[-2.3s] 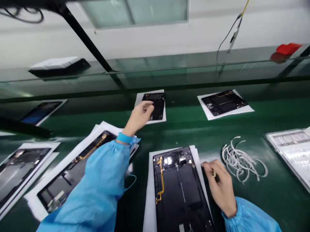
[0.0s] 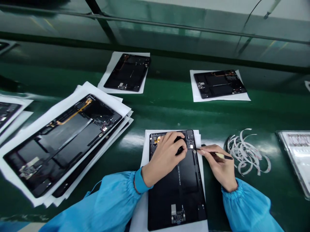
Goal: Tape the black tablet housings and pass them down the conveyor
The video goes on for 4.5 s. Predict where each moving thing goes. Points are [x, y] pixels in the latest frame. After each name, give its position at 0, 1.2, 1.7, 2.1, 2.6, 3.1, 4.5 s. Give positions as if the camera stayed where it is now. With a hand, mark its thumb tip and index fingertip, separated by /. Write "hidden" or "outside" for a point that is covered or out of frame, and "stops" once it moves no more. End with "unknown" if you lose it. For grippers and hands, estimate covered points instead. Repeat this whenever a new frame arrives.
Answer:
black tablet housing on white sheet: [219, 84] [213, 103] [162, 183] stops
black tweezers: [215, 153] [228, 152] [211, 159] [221, 160] [206, 162] [206, 160] [208, 164]
left hand: [184, 149]/[185, 151] [206, 105]/[205, 99] outside/[158, 198] unknown
right hand: [202, 152]/[202, 152] [224, 145]/[218, 145] [198, 162]/[202, 168] [218, 157]/[209, 159] [193, 158]/[192, 159] stops

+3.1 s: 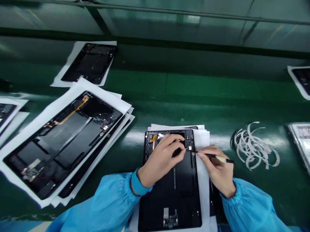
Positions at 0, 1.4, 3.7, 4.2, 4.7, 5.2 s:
black tweezers: [214, 157] [216, 160] [290, 171] [201, 185] [189, 162] [184, 161]
left hand: [183, 149]/[185, 151] [183, 151]/[185, 154] outside [178, 182]/[179, 166] [173, 231]/[179, 212] [174, 228]/[179, 212]
right hand: [199, 154]/[199, 155] [201, 155]/[199, 157] [283, 167]/[275, 151] [178, 184]/[183, 187] [178, 162]/[179, 164] [181, 159]/[176, 161]

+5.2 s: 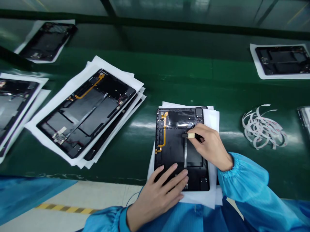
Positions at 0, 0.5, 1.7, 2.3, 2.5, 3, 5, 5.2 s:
black tablet housing on white sheet: [181, 150] [181, 150] [181, 150] [181, 150] [181, 150] [159, 84] [135, 37] [135, 37]
black tweezers: [194, 137] [196, 137] [192, 134] [214, 127] [205, 126] [237, 119] [225, 198] [241, 141]
left hand: [184, 191]/[188, 180] [184, 193]/[188, 180] [185, 207]/[187, 170] [156, 139]/[156, 136] [157, 150]/[155, 148] [135, 65]/[130, 65] [160, 160]/[158, 143] [186, 136]/[189, 125]
right hand: [190, 134]/[185, 137] [192, 136]/[187, 138] [193, 133]/[187, 123] [205, 124]/[203, 122] [199, 126]/[201, 120] [227, 115]/[229, 110] [210, 195]/[208, 195] [248, 132]/[224, 139]

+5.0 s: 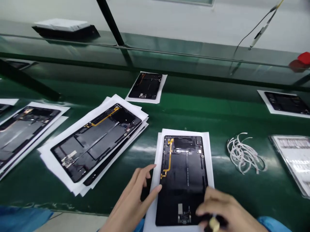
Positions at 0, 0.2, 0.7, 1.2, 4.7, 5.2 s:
black tweezers: [214, 222] [223, 164] [220, 159] [222, 157] hidden [206, 181]
left hand: [156, 184]/[155, 167] [180, 160]/[182, 150] [195, 151]/[196, 153] [193, 151]/[194, 154] [190, 220]/[196, 219] unknown
right hand: [201, 220]/[199, 221] [226, 156]/[211, 162] [209, 157]/[208, 156] [209, 155]/[209, 155] unknown

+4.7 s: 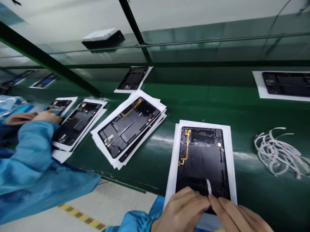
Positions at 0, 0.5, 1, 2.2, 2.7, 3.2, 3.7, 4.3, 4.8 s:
black tweezers: hidden [226, 176] [308, 176] [214, 155] [212, 157] [211, 157] [211, 157] [219, 153] [223, 149]
white tape backing strip: hidden [214, 181] [287, 161] hidden hidden hidden hidden hidden hidden

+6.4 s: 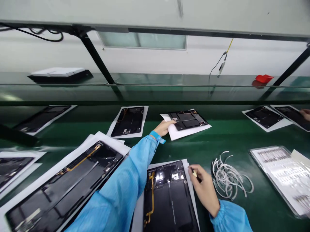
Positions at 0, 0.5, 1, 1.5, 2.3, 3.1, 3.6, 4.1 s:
black tablet housing on white sheet: [188, 119] [166, 202] [162, 215] stops
black tweezers: [196, 175] [200, 180] [205, 180] [196, 181] [198, 181] [199, 181] [199, 179] [195, 181]
right hand: [190, 170]/[188, 169] [183, 180]/[184, 174] [199, 170]/[195, 180] [186, 180]/[185, 181] [187, 180]/[186, 180] [188, 179]/[188, 180] [187, 178]/[187, 179] [185, 180]/[184, 181]

